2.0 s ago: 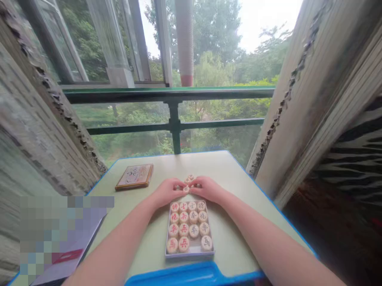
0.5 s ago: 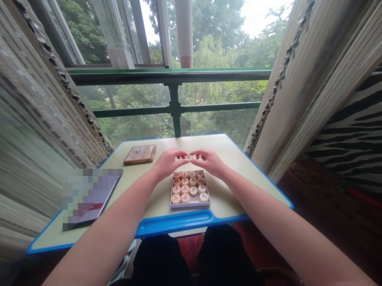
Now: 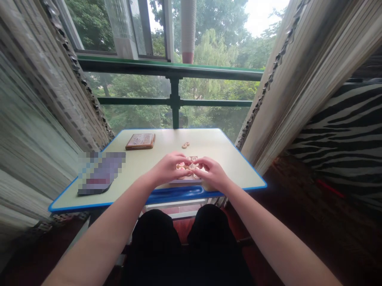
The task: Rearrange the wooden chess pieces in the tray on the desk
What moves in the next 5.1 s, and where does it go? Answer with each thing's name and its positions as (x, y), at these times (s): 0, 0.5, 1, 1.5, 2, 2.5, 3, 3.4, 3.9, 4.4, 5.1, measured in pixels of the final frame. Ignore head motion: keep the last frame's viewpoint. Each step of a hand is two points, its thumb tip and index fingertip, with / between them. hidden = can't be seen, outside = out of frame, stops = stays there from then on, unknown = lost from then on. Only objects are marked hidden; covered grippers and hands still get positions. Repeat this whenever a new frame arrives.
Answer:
round wooden chess piece: (192, 167) (189, 173) (188, 173) (188, 175) stops
left hand: (192, 171)/(193, 166) (185, 177)/(187, 175) (186, 179)/(189, 178) (186, 179)/(189, 176) (186, 180)/(189, 176) (185, 179)/(187, 175) (183, 177)/(183, 175) (182, 177)/(183, 175) (175, 147)/(178, 145) (184, 146)/(184, 144) (186, 149)/(186, 149)
right hand: (194, 170)/(193, 165) (192, 177)/(189, 172) (191, 178)/(188, 174) (191, 178)/(188, 175) (190, 179)/(188, 176) (188, 181)/(188, 176) (189, 179)/(189, 175) (190, 179)/(189, 175) (196, 147)/(191, 146) (190, 149)/(186, 146) (187, 149)/(187, 147)

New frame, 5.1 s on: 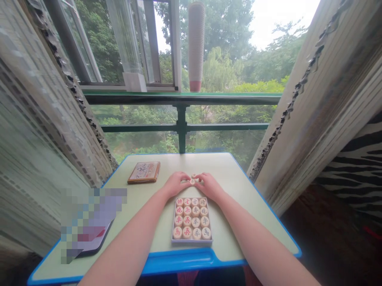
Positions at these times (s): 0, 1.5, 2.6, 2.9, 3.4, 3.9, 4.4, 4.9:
round wooden chess piece: (192, 182) (196, 180) (195, 211) (195, 215) (195, 216) (196, 219) (195, 220) (195, 225)
left hand: (192, 184)/(192, 182) (196, 181)/(196, 178) (196, 216)/(194, 210) (195, 218)/(193, 213) (195, 221)/(195, 213) (197, 225)/(195, 219) (197, 226)/(194, 219) (184, 217)/(192, 224)
right hand: (194, 184)/(193, 180) (196, 182)/(196, 178) (199, 216)/(196, 207) (198, 216)/(197, 212) (197, 219)/(195, 213) (197, 221)/(196, 215) (199, 221)/(196, 218) (197, 222)/(195, 220)

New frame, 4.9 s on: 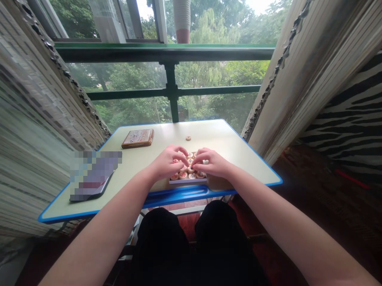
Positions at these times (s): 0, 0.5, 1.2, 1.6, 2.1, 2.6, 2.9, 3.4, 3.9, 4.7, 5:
round wooden chess piece: (188, 138) (188, 138) (188, 138) (191, 134) (188, 134) (187, 130) (187, 130) (189, 149) (190, 169) (192, 173) (190, 174)
left hand: (180, 163)/(188, 169) (179, 155)/(187, 159) (179, 138)/(185, 136) (186, 139)/(188, 137) (192, 135)/(192, 135) (188, 134)/(192, 133) (189, 132)/(194, 133) (192, 151)/(191, 144) (189, 166)/(192, 159) (192, 173)/(192, 169) (192, 175)/(192, 169)
right hand: (193, 166)/(190, 166) (194, 161)/(191, 163) (192, 141)/(189, 138) (192, 138)/(191, 134) (189, 133)/(190, 136) (190, 134)/(189, 132) (190, 133)/(190, 133) (191, 151)/(193, 148) (194, 168)/(196, 162) (193, 174)/(193, 170) (195, 174)/(194, 172)

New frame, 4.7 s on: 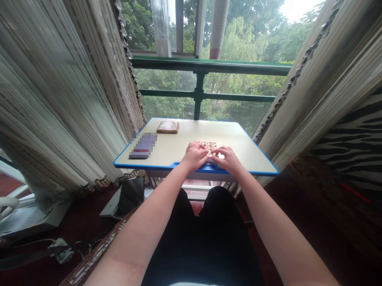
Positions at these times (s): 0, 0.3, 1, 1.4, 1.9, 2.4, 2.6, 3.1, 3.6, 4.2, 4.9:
left hand: (209, 156)/(209, 153) (209, 156)/(209, 154) (209, 157)/(209, 155) (209, 157)/(209, 156) (209, 157)/(209, 156) (209, 157)/(209, 156) (209, 157)/(209, 154) (195, 147)/(200, 142) (200, 138)/(207, 139) (201, 141)/(207, 144) (204, 138)/(210, 141)
right hand: (211, 156)/(210, 154) (212, 156)/(211, 155) (211, 156)/(210, 155) (211, 156)/(210, 154) (211, 156)/(210, 155) (211, 156)/(210, 156) (212, 156)/(210, 155) (216, 149)/(212, 149) (215, 141)/(211, 143) (213, 144)/(209, 145) (216, 142)/(213, 143)

